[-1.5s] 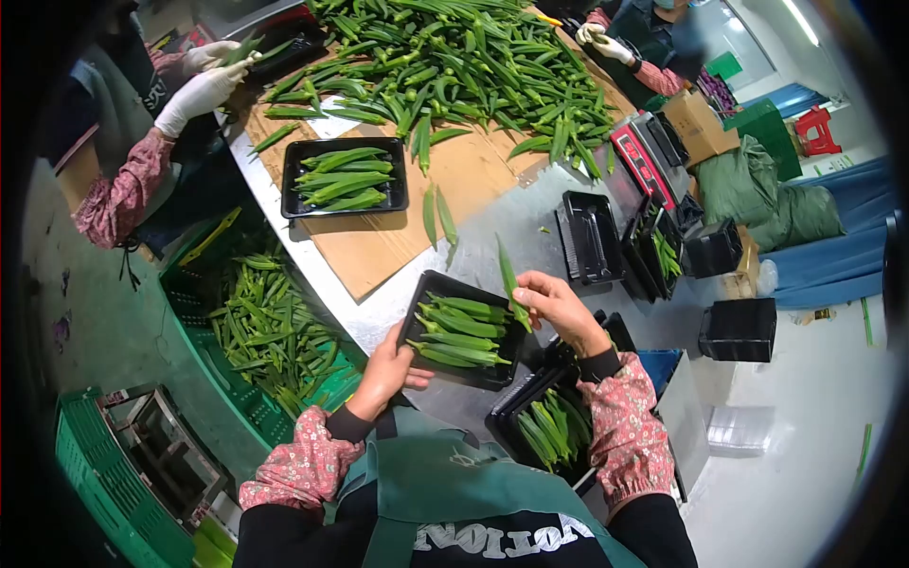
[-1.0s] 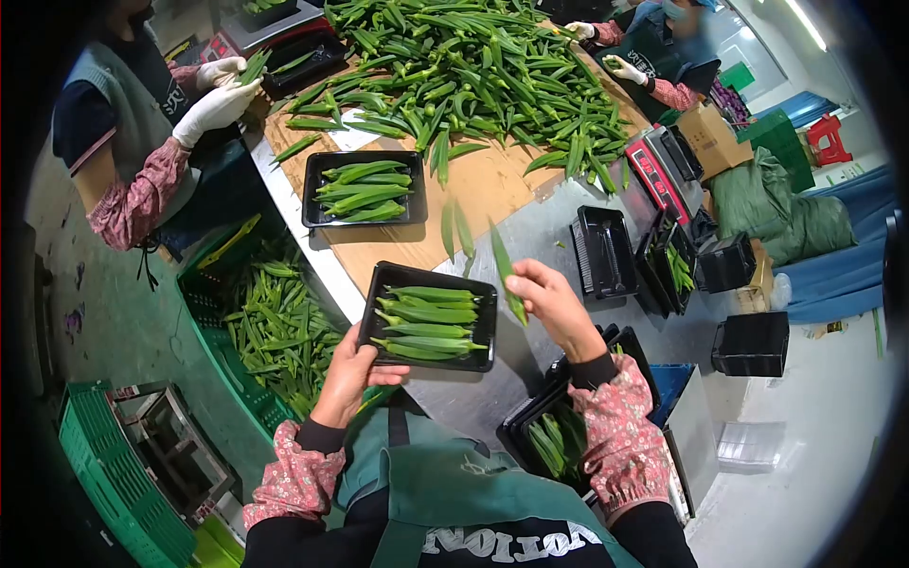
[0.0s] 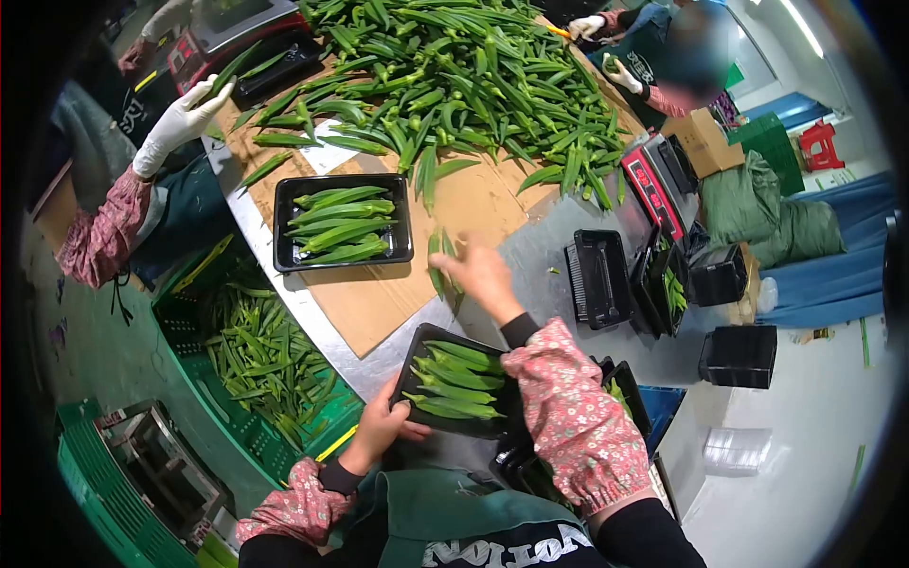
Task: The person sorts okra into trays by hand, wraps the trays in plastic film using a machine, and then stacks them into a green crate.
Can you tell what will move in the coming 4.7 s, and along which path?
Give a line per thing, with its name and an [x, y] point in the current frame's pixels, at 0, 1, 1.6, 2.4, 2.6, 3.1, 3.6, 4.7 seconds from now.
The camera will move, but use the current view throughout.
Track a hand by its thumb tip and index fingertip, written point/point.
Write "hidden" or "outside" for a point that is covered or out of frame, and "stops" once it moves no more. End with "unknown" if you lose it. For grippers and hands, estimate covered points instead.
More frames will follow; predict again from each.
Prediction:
black tray of okra: [457, 381] [453, 367] [456, 362] [469, 368] [471, 368] [464, 365] [418, 293] [542, 475]
black tray of okra: hidden hidden hidden [285, 118] [285, 118] [285, 118] hidden [463, 292]
pair of okra pods: [443, 264] [503, 364] [480, 359] hidden hidden hidden hidden hidden
left hand: [406, 408]/[405, 372] [412, 399]/[407, 374] [411, 400]/[408, 374] [406, 412]/[405, 379] [407, 411]/[409, 379] [429, 430]/[437, 410] [360, 389]/[366, 374] [405, 318]/[378, 270]
right hand: [436, 256]/[464, 241] [516, 347]/[487, 345] [493, 367]/[492, 351] [387, 254]/[387, 217] [517, 310]/[508, 302] [663, 419]/[653, 412] [666, 423]/[656, 419] [655, 454]/[646, 446]

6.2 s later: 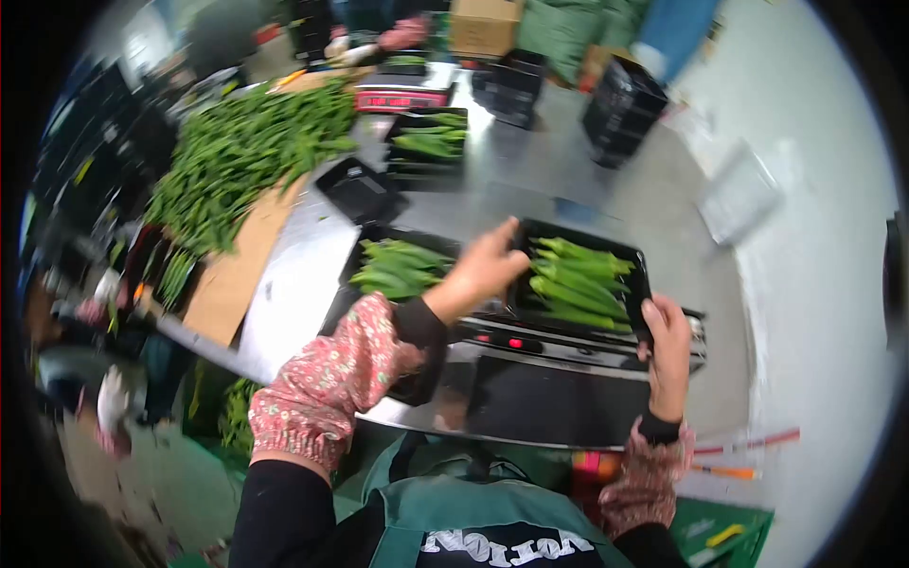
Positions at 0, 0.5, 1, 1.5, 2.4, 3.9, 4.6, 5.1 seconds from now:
black tray of okra: [579, 281] [609, 250] [612, 250] [612, 250] [613, 248] [584, 418] [578, 462] [556, 474]
clear plastic wrapping film: [568, 329] [568, 329] [568, 329] [573, 318] [578, 264] [572, 424] [591, 312] [591, 312]
left hand: [520, 260]/[515, 226] [562, 228]/[559, 203] [537, 242]/[533, 229] [495, 292]/[540, 291] [589, 186]/[572, 199] [503, 391]/[518, 414] [529, 449]/[534, 452] [509, 469]/[521, 448]
right hand: [648, 304]/[644, 298] [656, 274]/[658, 272] [675, 300]/[669, 298] [680, 334]/[670, 315] [648, 218]/[638, 229] [656, 409]/[651, 433] [630, 466]/[627, 461] [625, 454]/[624, 436]

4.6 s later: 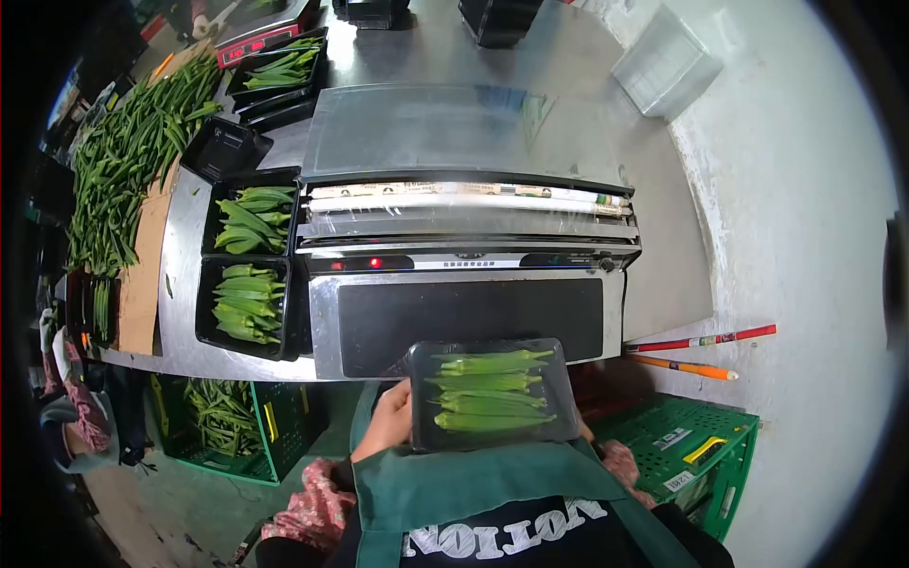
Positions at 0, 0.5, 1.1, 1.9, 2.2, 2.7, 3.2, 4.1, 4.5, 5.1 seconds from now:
black tray of okra: [247, 304] [247, 304] [247, 304] [247, 304] [247, 304] [247, 304] [247, 304] [230, 304] [470, 120] [481, 129]
black tray of okra: [490, 393] [459, 414] [532, 468] outside outside outside hidden hidden hidden hidden
left hand: [423, 386]/[434, 388] [405, 414]/[415, 387] [486, 466]/[534, 364] outside outside outside [239, 319]/[239, 316] [165, 322]/[177, 330] [398, 118]/[397, 140] [340, 206]/[348, 186]
right hand: [550, 396]/[548, 388] [529, 390]/[531, 361] [602, 429]/[579, 411] outside outside outside [726, 486]/[731, 477] [586, 309]/[586, 289] [549, 131]/[546, 137] [605, 203]/[593, 181]

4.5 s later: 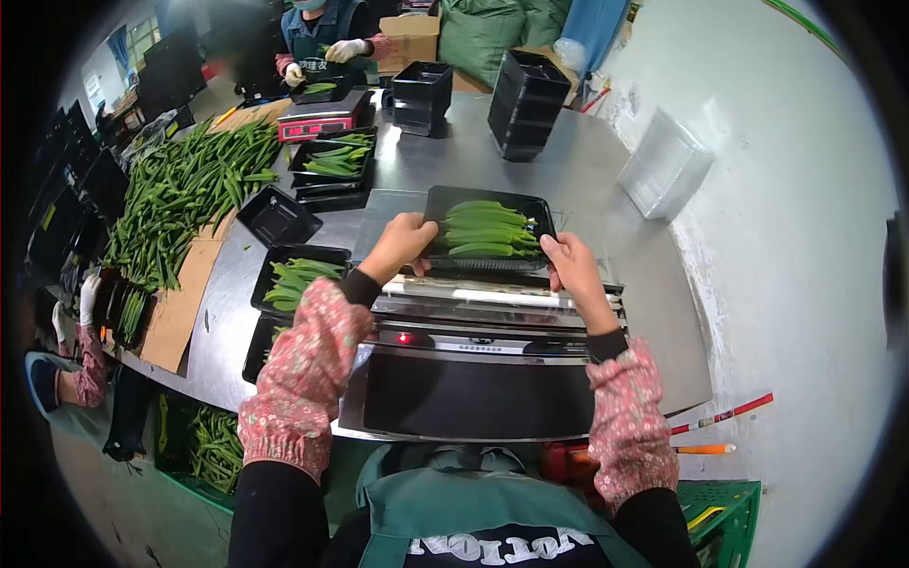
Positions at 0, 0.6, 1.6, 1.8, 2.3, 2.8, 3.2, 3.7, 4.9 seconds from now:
black tray of okra: [489, 230] [498, 238] [498, 238] [498, 238] [498, 238] [499, 239] [499, 243] [486, 384] [473, 468]
clear plastic wrapping film: [490, 308] [489, 302] [475, 307] [493, 304] [496, 248] [489, 252] [495, 259] [486, 386] [483, 309]
left hand: [434, 225]/[432, 242] [383, 287]/[391, 272] [384, 269]/[385, 281] [382, 258]/[384, 270] [452, 173]/[441, 176] [463, 172]/[454, 205] [438, 192]/[456, 232] [427, 334]/[438, 378] [405, 445]/[416, 452]
right hand: [547, 240]/[546, 245] [591, 297]/[581, 280] [576, 312]/[562, 300] [608, 301]/[599, 309] [556, 200]/[553, 203] [549, 180]/[535, 213] [562, 212]/[537, 239] [551, 337]/[524, 379] [536, 448]/[529, 460]

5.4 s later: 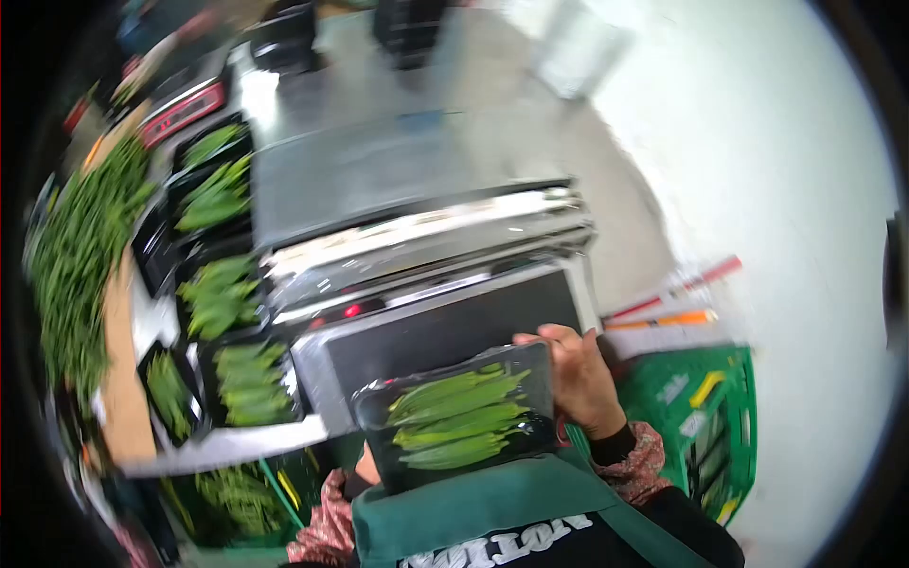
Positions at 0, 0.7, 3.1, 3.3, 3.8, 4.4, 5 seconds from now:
black tray of okra: [454, 416] [633, 416] hidden hidden hidden hidden hidden
black tray of okra: [253, 382] hidden [212, 409] [206, 426] [346, 186] [411, 158] [411, 158]
left hand: [394, 413]/[415, 415] [576, 425]/[588, 422] [198, 433]/[198, 448] [184, 452]/[189, 467] [262, 218]/[257, 242] [215, 276]/[218, 282] [240, 323]/[232, 332]
right hand: [583, 328]/[541, 338] [736, 428]/[708, 412] [708, 287]/[707, 283] [668, 238]/[662, 239] [466, 157]/[455, 154] [527, 150]/[518, 147] [562, 166]/[547, 169]

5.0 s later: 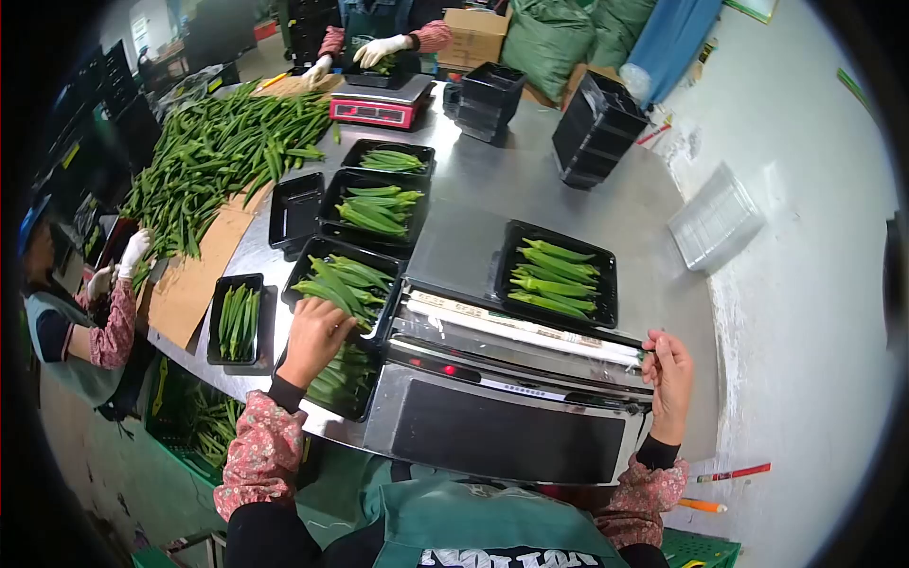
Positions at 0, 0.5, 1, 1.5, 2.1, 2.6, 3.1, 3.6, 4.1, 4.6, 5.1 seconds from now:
black tray of okra: [555, 277] [557, 279] [555, 273] [555, 273] [555, 273] [554, 276] [562, 284] [523, 422] [503, 450] [492, 493] [476, 505]
clear plastic wrapping film: [514, 341] [514, 341] [514, 341] [528, 346] [559, 248] [537, 282] [546, 291] [517, 419] [502, 452] [490, 492] [531, 354]
left hand: [354, 322]/[342, 324] [502, 268]/[489, 267] [478, 285]/[476, 276] [416, 313]/[459, 315] [508, 147]/[507, 155] [532, 209]/[519, 234] [514, 228]/[518, 267] [482, 366]/[479, 412] [428, 430]/[432, 453] [390, 458]/[390, 473] [423, 478]/[430, 482]
right hand: [663, 337]/[651, 334] [611, 295]/[614, 288] [620, 316]/[621, 303] [629, 372]/[614, 350] [673, 241]/[665, 233] [606, 242]/[593, 269] [633, 264]/[593, 288] [590, 397]/[553, 418] [595, 452]/[592, 465] [592, 488]/[584, 497] [549, 498]/[532, 487]

